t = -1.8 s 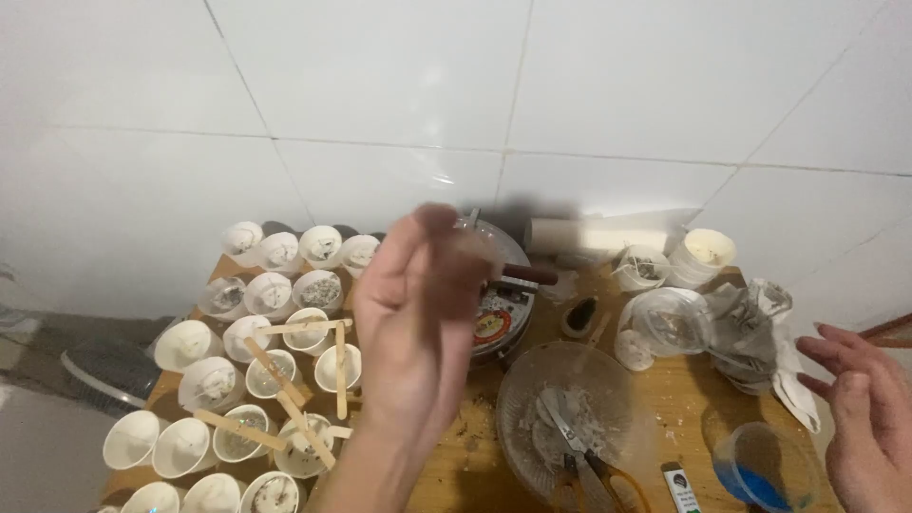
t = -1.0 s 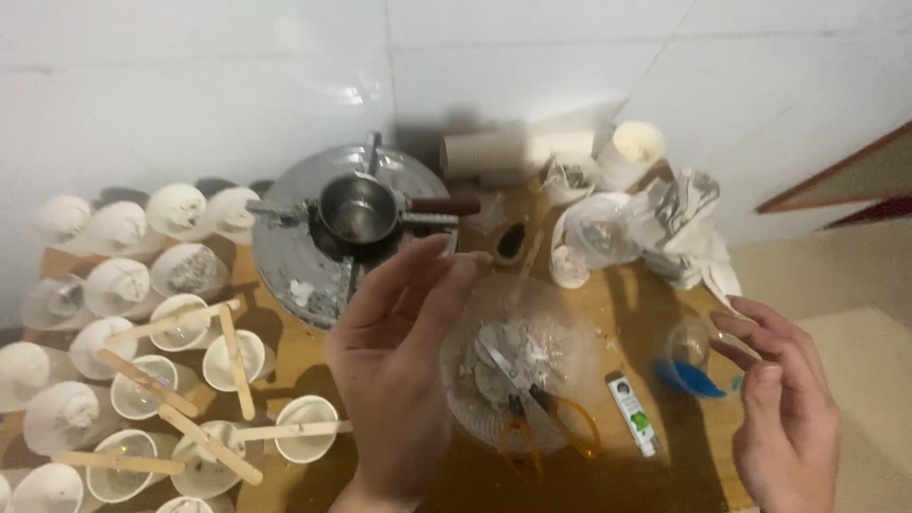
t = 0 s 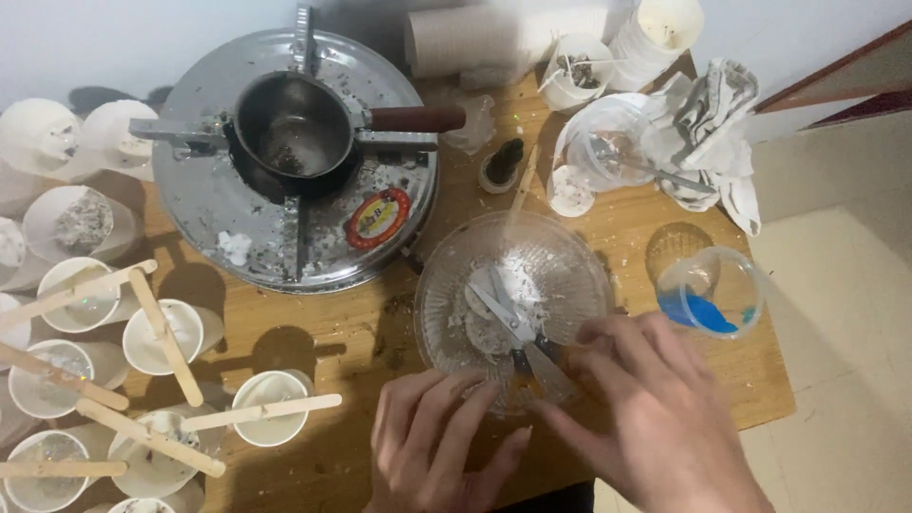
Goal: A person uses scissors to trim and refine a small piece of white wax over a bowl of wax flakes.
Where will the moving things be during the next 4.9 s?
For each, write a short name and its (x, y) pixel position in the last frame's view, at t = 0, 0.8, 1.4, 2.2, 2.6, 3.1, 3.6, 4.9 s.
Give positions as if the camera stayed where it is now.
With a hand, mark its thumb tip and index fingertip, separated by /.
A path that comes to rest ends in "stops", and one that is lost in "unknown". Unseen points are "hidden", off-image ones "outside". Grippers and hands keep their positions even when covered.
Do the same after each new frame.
orange-handled scissors: (526, 338) (616, 324) (639, 349) (629, 386) (584, 394) (573, 400) (560, 411) (552, 413)
white wax piece: (492, 299) (492, 299) (488, 283) (515, 307) (509, 338) (509, 335) (498, 335) (493, 339)
left hand: (524, 427)/(494, 386) (502, 313)/(471, 302) (480, 308)/(478, 304) (514, 320)/(518, 322) (521, 330)/(531, 344) (510, 324)/(520, 363) (499, 314)/(521, 342) (491, 314)/(487, 370)
right hand: (540, 412)/(568, 356) (659, 367)/(666, 353) (626, 410)/(653, 381) (612, 426)/(645, 387) (562, 451)/(605, 419) (555, 444)/(613, 432) (555, 449)/(590, 461) (540, 462)/(578, 482)

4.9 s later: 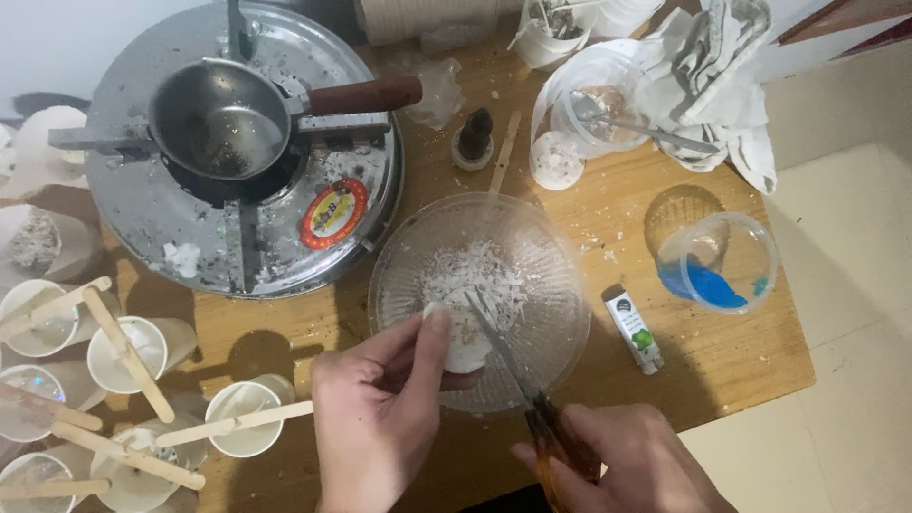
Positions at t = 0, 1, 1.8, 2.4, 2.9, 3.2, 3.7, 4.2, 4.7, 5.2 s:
orange-handled scissors: (536, 403) (528, 413) (557, 385) (549, 399) (535, 410) (535, 397) (546, 373) (568, 358) (565, 364) (554, 363)
white wax piece: (457, 338) (456, 330) (460, 311) (482, 321) (460, 313) (455, 312) (466, 326) (436, 284) (471, 303) (480, 312)
left hand: (445, 316)/(445, 377) (441, 305)/(464, 352) (444, 326)/(465, 308) (467, 331)/(477, 369) (448, 313)/(452, 382) (439, 318)/(445, 381) (456, 333)/(461, 382) (434, 303)/(426, 278) (447, 311)/(472, 288) (456, 274)/(449, 333)
right hand: (521, 457)/(562, 476) (516, 467)/(545, 491) (527, 477)/(584, 422) (539, 463)/(593, 432) (526, 471)/(561, 464) (517, 470)/(570, 445) (524, 451)/(588, 407) (550, 426)/(619, 422) (530, 438)/(594, 413) (531, 439)/(604, 413)

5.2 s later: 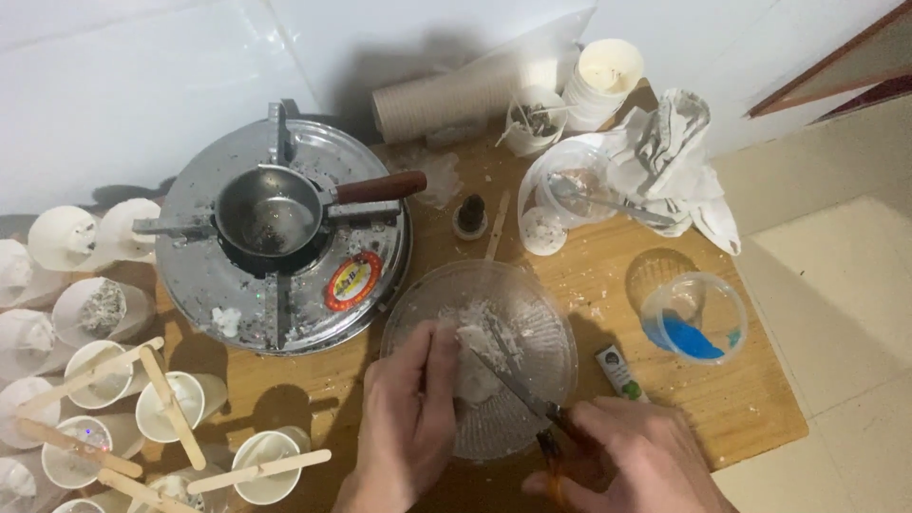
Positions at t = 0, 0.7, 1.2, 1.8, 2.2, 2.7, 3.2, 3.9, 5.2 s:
orange-handled scissors: (546, 415) (526, 443) (522, 450) (518, 449) (518, 449) (521, 446) (516, 450) (524, 458) (520, 460)
left hand: (451, 333)/(446, 383) (450, 346)/(432, 308) (437, 341)/(418, 301) (440, 340)/(420, 302) (437, 337)/(417, 295) (448, 346)/(429, 303) (442, 341)/(419, 299) stops
right hand: (527, 489)/(594, 462) (507, 497)/(549, 493) outside/(573, 506) (501, 506)/(558, 509) (504, 503)/outside (508, 505)/(574, 506) (506, 501)/outside outside outside

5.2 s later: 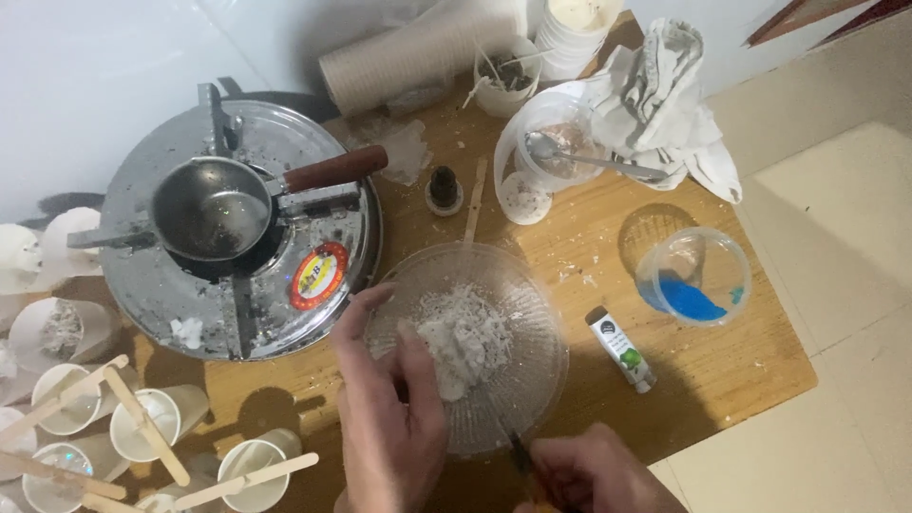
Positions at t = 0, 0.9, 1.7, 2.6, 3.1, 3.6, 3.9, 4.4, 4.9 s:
orange-handled scissors: (516, 445) (521, 438) (507, 447) (505, 427) (506, 440) (511, 438) (531, 428) (582, 351) (582, 353)
white wax piece: (440, 359) (438, 360) (437, 369) (444, 376) (435, 379) (440, 377) (429, 373) (428, 398) (417, 395)
left hand: (410, 336)/(389, 294) (404, 341)/(377, 293) (412, 336)/(395, 296) (419, 352)/(403, 310) (404, 354)/(390, 308) (411, 356)/(386, 311) (396, 361)/(370, 316) (398, 381)/(380, 341) (389, 378)/(373, 340)
right hand: outside/(561, 509) (507, 499)/(572, 503) (494, 505)/outside (494, 485)/(560, 488) (490, 495)/(561, 501) (498, 507)/(555, 507) (507, 500)/(545, 490) (596, 408)/(671, 387) (611, 389)/(674, 383)

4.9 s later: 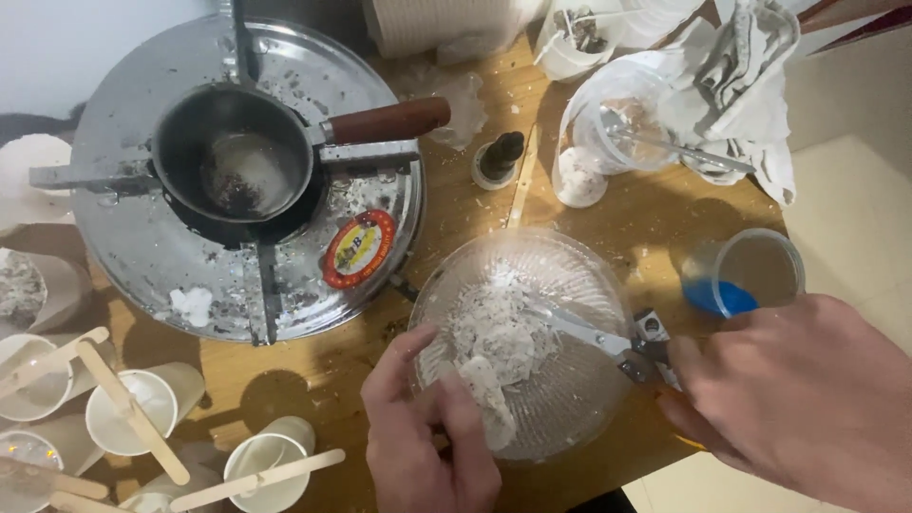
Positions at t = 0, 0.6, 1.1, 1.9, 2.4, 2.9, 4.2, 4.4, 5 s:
orange-handled scissors: (634, 353) (642, 348) (624, 419) (578, 441) (581, 449) (586, 452) (598, 414) (609, 413) (598, 432)
white wax piece: (484, 400) (484, 399) (506, 391) (547, 393) (533, 379) (515, 381) (536, 371) (524, 356) (556, 357)
left hand: (452, 379)/(429, 331) (451, 375)/(425, 330) (471, 367)/(448, 307) (520, 368)/(489, 307) (505, 359)/(472, 303) (485, 363)/(467, 301) (564, 391)/(530, 342) (506, 373)/(512, 347) (536, 367)/(552, 346)
right hand: (667, 394)/(739, 394) (682, 382)/(743, 386) (621, 501)/(631, 475) (579, 504)/(646, 506) outside outside (587, 477)/(661, 491) (593, 489)/(671, 487) (601, 487)/(639, 507)

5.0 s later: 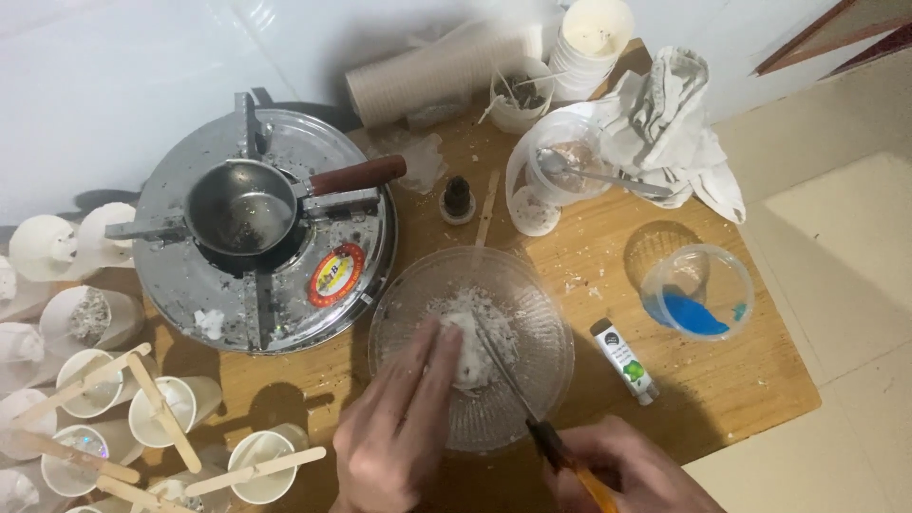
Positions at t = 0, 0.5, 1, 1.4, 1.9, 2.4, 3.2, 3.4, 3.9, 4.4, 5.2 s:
orange-handled scissors: (540, 430) (537, 419) (542, 428) (525, 423) (517, 425) (513, 434) (505, 437) stops
white wax piece: (463, 348) (459, 344) (463, 357) (465, 380) (463, 381) (456, 379) (448, 372) (451, 368) (446, 364) (454, 380) (449, 371)
left hand: (453, 358)/(453, 336) (471, 411)/(438, 314) (441, 347)/(455, 376) (455, 368)/(460, 381) (441, 364)/(450, 378) (435, 359)/(449, 379) (434, 355)/(442, 372) (439, 352)/(442, 377) (438, 351)/(447, 385) (440, 357)/(450, 380) (435, 353)/(445, 375)
right hand: (540, 480)/(576, 499) (533, 470)/(595, 477) (537, 490)/(555, 489) (518, 491)/(556, 494) (510, 476)/(563, 490) (502, 494)/(561, 505) (497, 493)/(522, 501) (495, 493)/(528, 507) (491, 490)/(514, 506) (496, 487)/(537, 499) (494, 486)/(558, 500)

